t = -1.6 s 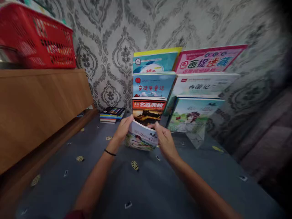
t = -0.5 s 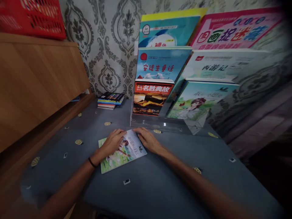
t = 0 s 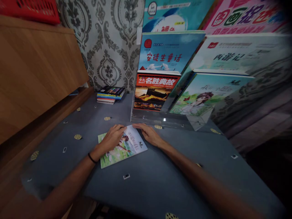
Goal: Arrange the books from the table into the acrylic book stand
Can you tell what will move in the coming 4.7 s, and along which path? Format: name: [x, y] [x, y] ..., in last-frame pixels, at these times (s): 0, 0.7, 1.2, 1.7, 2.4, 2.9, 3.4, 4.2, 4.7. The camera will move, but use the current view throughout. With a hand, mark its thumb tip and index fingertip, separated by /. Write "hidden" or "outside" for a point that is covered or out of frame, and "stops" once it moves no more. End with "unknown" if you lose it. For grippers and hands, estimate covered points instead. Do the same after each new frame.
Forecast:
paperback with a boy playing guitar on the cover: [123, 147] [121, 146] [119, 166] [121, 167] [122, 159] [122, 159] [120, 158] [122, 156] [122, 149]
left hand: [122, 132]/[128, 128] [123, 132]/[125, 129] [110, 144]/[115, 137] [123, 140]/[125, 135] [112, 135]/[108, 136] [112, 136]/[109, 137] [127, 148]/[132, 140] [135, 192]/[148, 177] [143, 165]/[144, 153]
right hand: [143, 132]/[131, 126] [154, 155]/[142, 150] [136, 144]/[129, 142] [141, 150]/[136, 142] [125, 138]/[118, 132] [132, 155]/[125, 145] [145, 188]/[135, 170] [152, 176]/[142, 157] [154, 157]/[145, 144]

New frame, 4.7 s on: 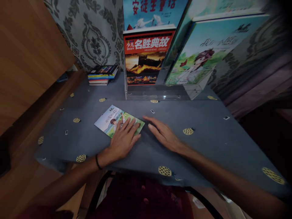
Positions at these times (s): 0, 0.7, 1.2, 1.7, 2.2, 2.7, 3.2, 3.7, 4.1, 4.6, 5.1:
paperback with a boy playing guitar on the cover: [119, 125] [122, 123] [122, 124] [122, 123] [124, 123] [134, 113] [136, 103] [141, 86] [144, 62] [148, 45] [151, 49]
left hand: [139, 135]/[141, 125] [119, 123]/[120, 116] [101, 126]/[96, 116] [104, 122]/[101, 121] [115, 121]/[112, 122] [126, 111]/[122, 115] [127, 109]/[130, 106] [130, 92]/[131, 88] [130, 69]/[129, 67] [128, 52]/[127, 57] [128, 56]/[130, 59]
right hand: [148, 126]/[140, 117] [133, 155]/[123, 143] [119, 118]/[116, 113] [126, 118]/[123, 112] [130, 119]/[127, 109] [147, 92]/[138, 89] [150, 97]/[146, 96] [156, 86]/[154, 87] [168, 60]/[163, 59] [172, 45]/[166, 43] [170, 51]/[165, 53]

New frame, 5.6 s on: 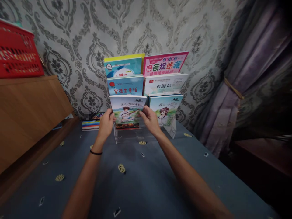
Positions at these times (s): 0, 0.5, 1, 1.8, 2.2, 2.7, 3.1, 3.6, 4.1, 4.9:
paperback with a boy playing guitar on the cover: [128, 110] [127, 113] [126, 115] stops
left hand: [114, 113]/[115, 115] [113, 115]/[115, 117] [110, 109]/[113, 98] [111, 110]/[114, 100] [114, 114]/[111, 102] [114, 114]/[113, 104] stops
right hand: [139, 112]/[137, 111] [139, 115]/[138, 114] [138, 115]/[136, 115] [139, 117]/[136, 109] [137, 117]/[136, 107] [138, 118]/[136, 108] [137, 118]/[136, 109] [137, 118]/[137, 110] [137, 117]/[137, 106] [137, 116]/[137, 105]

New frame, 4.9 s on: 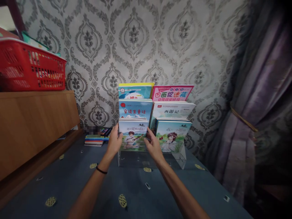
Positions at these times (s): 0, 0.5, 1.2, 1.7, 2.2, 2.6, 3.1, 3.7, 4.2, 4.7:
right hand: [144, 138]/[144, 126] [143, 138]/[145, 126] [142, 140]/[146, 127] [141, 140]/[146, 127] [141, 140]/[145, 129] [141, 141]/[143, 131] [141, 143]/[144, 137] [141, 143]/[145, 133] [141, 143]/[145, 132] [142, 145]/[144, 140]

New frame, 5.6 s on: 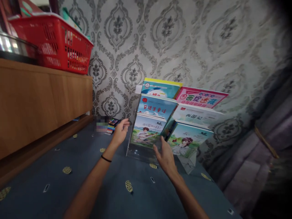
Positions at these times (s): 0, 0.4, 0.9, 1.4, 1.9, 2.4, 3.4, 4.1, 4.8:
left hand: [126, 127]/[129, 119] [130, 131]/[134, 123] [132, 133]/[136, 123] [132, 133]/[136, 124] [131, 133]/[136, 124] [132, 133]/[136, 124] [134, 134]/[136, 123] stops
right hand: [154, 144]/[159, 135] [158, 141]/[163, 133] [152, 137]/[155, 130] [151, 138]/[154, 130] [154, 138]/[158, 132] [155, 139]/[157, 138] [154, 140]/[155, 135] [154, 140]/[157, 134] [155, 140]/[161, 131]

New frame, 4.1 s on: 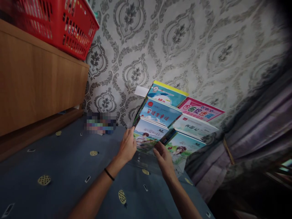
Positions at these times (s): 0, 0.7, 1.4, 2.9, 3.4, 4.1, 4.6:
left hand: [133, 139]/[136, 126] [134, 138]/[137, 125] [136, 135]/[137, 121] [130, 134]/[134, 127] [124, 134]/[128, 128] [109, 129]/[112, 123] [109, 126]/[109, 123]
right hand: [153, 147]/[154, 139] [154, 147]/[159, 137] [154, 147]/[157, 138] [140, 175]/[138, 171] [141, 175]/[138, 171] stops

